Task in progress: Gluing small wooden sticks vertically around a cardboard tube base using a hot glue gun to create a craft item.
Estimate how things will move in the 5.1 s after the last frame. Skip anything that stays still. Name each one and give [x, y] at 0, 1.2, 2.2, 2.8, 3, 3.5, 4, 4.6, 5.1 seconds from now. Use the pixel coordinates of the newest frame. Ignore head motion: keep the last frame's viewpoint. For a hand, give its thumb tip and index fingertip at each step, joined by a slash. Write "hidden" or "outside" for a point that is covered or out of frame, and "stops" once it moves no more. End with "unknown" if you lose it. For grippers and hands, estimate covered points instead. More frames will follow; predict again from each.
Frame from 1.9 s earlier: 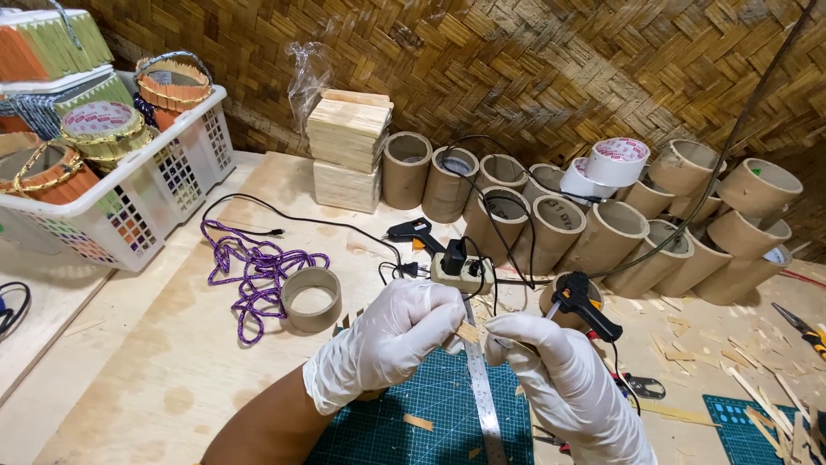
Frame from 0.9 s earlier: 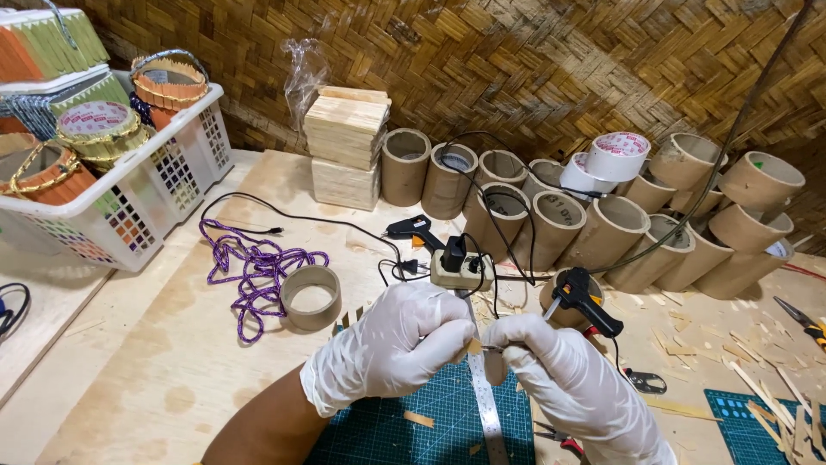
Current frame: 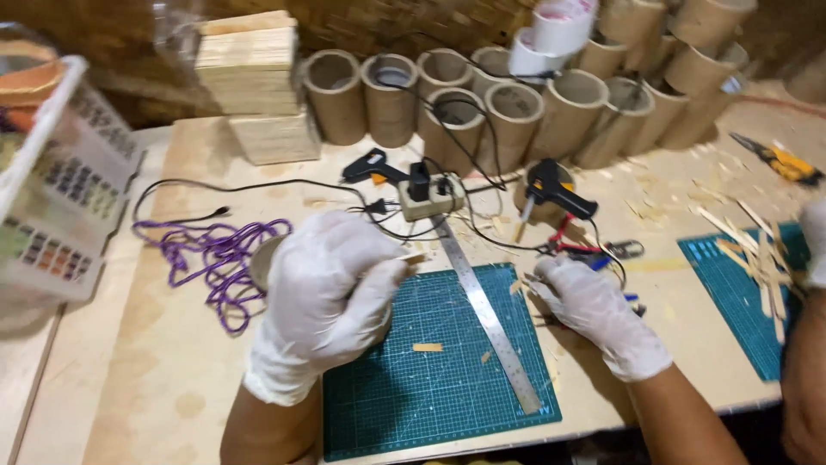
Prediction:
cardboard ring with upright wooden sticks: [352, 318] [352, 318] [375, 266] [383, 256] [382, 263] [392, 256] [385, 260] [385, 260] [381, 267]
large black hot glue gun: [555, 187] [555, 187] [544, 180] [490, 248] [477, 256] [478, 262] [478, 267] [455, 275] [453, 291]
short notched wooden stick, pale: [413, 258] [454, 347] stops
left hand: [400, 259]/[405, 273] [375, 367]/[303, 284] [357, 279]/[370, 243] [380, 268]/[386, 237] [380, 272]/[379, 243] [394, 272]/[388, 247] [388, 282]/[385, 237] [384, 275]/[382, 235] [377, 278]/[372, 244]
right hand: [531, 284]/[534, 278] [450, 327]/[443, 322] [563, 207]/[561, 186] [496, 276]/[481, 259] [488, 284]/[476, 267] unknown

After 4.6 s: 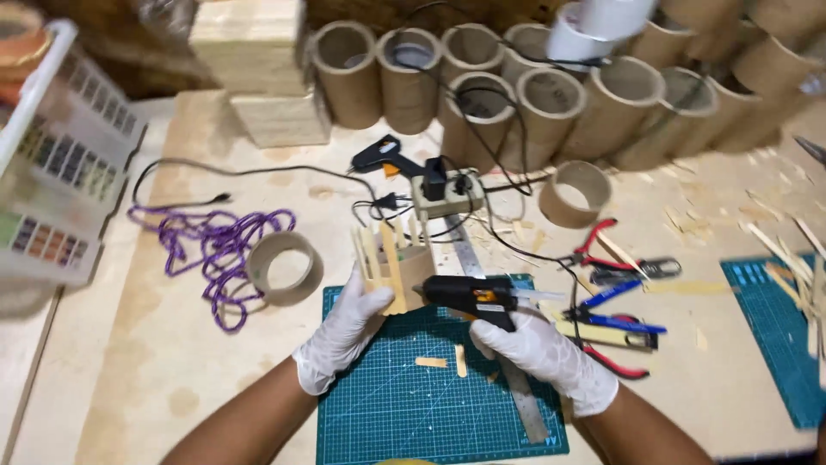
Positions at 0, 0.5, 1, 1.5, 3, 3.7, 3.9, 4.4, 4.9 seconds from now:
cardboard ring with upright wooden sticks: [396, 271] [393, 276] [397, 276] [394, 274] [394, 274] [375, 265] [380, 280] [386, 266] [386, 271]
large black hot glue gun: [474, 296] [481, 312] [496, 319] [495, 322] [506, 332] [488, 333] [493, 290] [572, 183] [586, 195]
left hand: [394, 292]/[394, 237] [386, 290]/[384, 243] [385, 290]/[383, 247] [385, 290]/[389, 251] [382, 290]/[382, 246] [395, 298]/[350, 232] [376, 293]/[374, 253] [402, 282]/[390, 244] [397, 285]/[373, 240]
right hand: [469, 324]/[489, 356] [475, 331]/[476, 320] [486, 341]/[489, 316] [479, 345]/[476, 321] [488, 353]/[492, 331] [475, 346]/[483, 347] [510, 311]/[498, 262] [559, 232]/[559, 207] [435, 369]/[434, 361]

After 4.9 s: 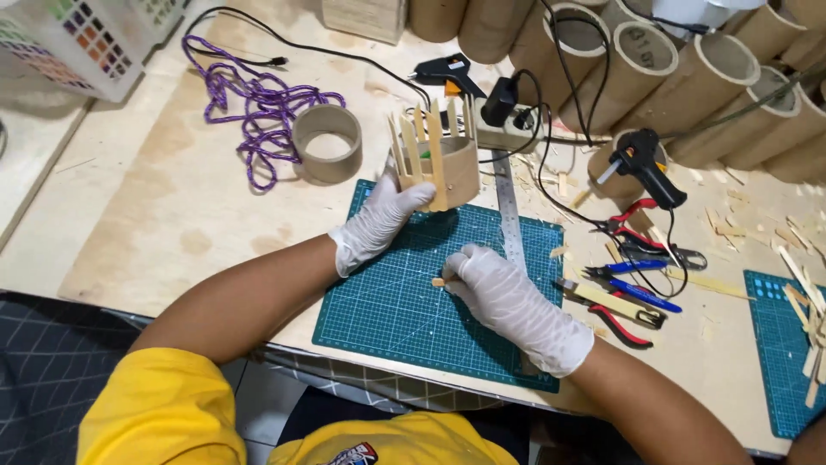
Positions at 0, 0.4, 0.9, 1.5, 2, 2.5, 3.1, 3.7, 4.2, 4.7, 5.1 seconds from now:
cardboard ring with upright wooden sticks: [436, 165] [459, 178] [467, 207] [466, 212] [464, 209] [462, 207] [461, 203] [458, 197] [453, 190] [462, 191] [468, 195]
short notched wooden stick, tan: [443, 280] [517, 202] [491, 224] [501, 215] [483, 222] [474, 223] stops
left hand: [447, 177]/[429, 135] [449, 200]/[458, 158] [478, 230]/[456, 163] [464, 231]/[449, 166] [460, 225]/[444, 168] [462, 225]/[439, 170] [461, 222]/[438, 162] [462, 218]/[431, 155] [452, 208]/[423, 154] [455, 209]/[442, 152] [462, 213]/[445, 155]
right hand: [447, 284]/[448, 276] [510, 212]/[515, 187] [486, 226]/[496, 194] [497, 224]/[509, 222] [484, 239]/[487, 237] [484, 233]/[479, 230] [484, 226]/[479, 213] [485, 221]/[480, 209] [479, 226]/[476, 213] [488, 220]/[527, 167] [474, 221]/[501, 163]

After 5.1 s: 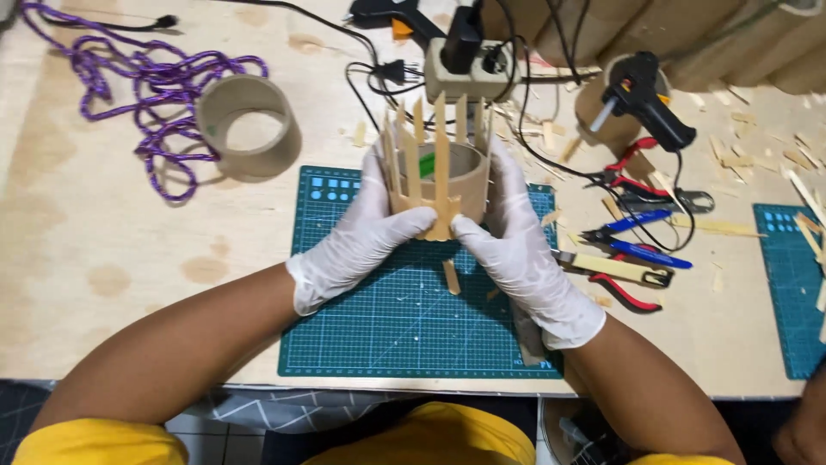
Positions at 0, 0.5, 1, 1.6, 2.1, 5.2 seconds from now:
cardboard ring with upright wooden sticks: [439, 181] [434, 179] [425, 181] [408, 174] [417, 173] [398, 156]
large black hot glue gun: [643, 98] [643, 98] [643, 98] [643, 92] [647, 81] [527, 251]
short notched wooden stick, tan: [453, 216] [449, 212] hidden hidden [415, 199] [415, 193]
left hand: [433, 211]/[404, 128] [449, 228]/[396, 126] [445, 232]/[405, 119] [409, 214]/[414, 150] [423, 213]/[403, 125] [419, 205]/[371, 121]
right hand: [450, 217]/[477, 132] [429, 222]/[471, 124] [446, 217]/[479, 135] [680, 131]/[686, 95] [654, 126]/[678, 76] [525, 267]/[530, 231]

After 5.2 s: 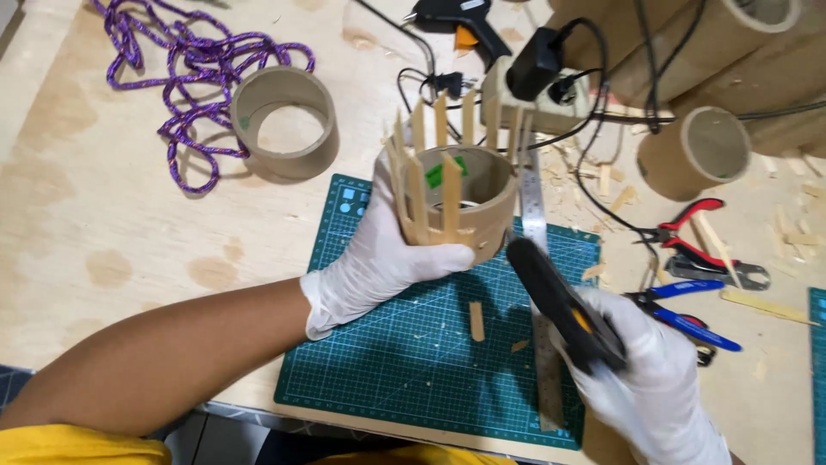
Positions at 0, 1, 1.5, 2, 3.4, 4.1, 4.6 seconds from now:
cardboard ring with upright wooden sticks: [454, 196] [451, 216] [461, 226] [466, 224] [479, 247] stops
large black hot glue gun: [565, 307] [725, 171] stops
short notched wooden stick, tan: [466, 242] hidden hidden hidden [475, 273] hidden hidden
left hand: [469, 257]/[428, 151] [499, 269]/[501, 186] [467, 279]/[461, 183] [479, 268]/[459, 157] [473, 289]/[464, 181] [482, 293]/[470, 180] [479, 289]/[468, 174]
right hand: [565, 330]/[577, 292] outside outside unknown

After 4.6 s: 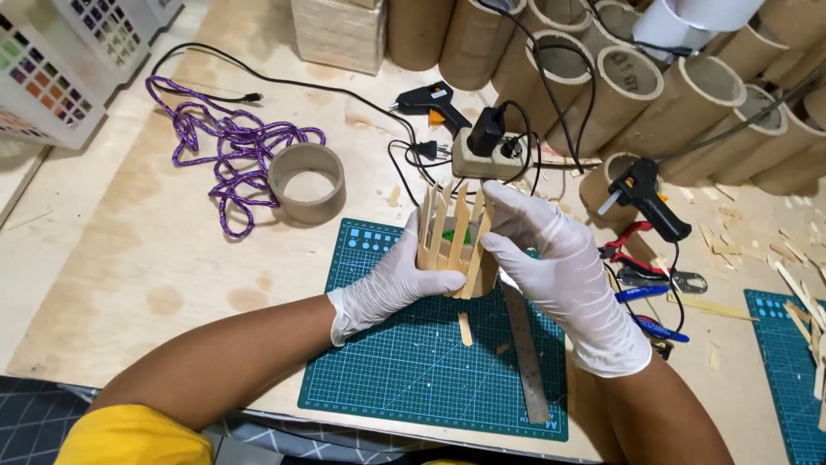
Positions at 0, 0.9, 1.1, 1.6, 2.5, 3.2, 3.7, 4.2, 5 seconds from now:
cardboard ring with upright wooden sticks: [458, 252] [450, 234] [448, 230] [449, 230] [445, 211] [443, 207] [445, 215] [467, 240] [471, 242]
large black hot glue gun: [647, 195] [647, 195] [647, 195] [647, 195] [640, 186] [569, 262] [521, 273] [532, 296] [528, 279]
long pointed wooden stick: [478, 252] [463, 225] [462, 225] [465, 225] [438, 200] [438, 197] [444, 203] [486, 233] [493, 234]
left hand: [461, 275]/[448, 202] [453, 260]/[435, 194] [453, 258]/[433, 194] [454, 257]/[429, 190] [427, 228]/[441, 196] [438, 228]/[417, 185] [443, 254]/[417, 192] [463, 291]/[435, 189] [469, 299]/[444, 194]
right hand: [484, 238]/[487, 185] [456, 269]/[464, 217] [456, 266]/[463, 214] [457, 267]/[465, 212] [624, 219]/[660, 177] [545, 270]/[528, 267] [512, 299]/[502, 265] [503, 315]/[511, 244] [513, 304]/[510, 250]

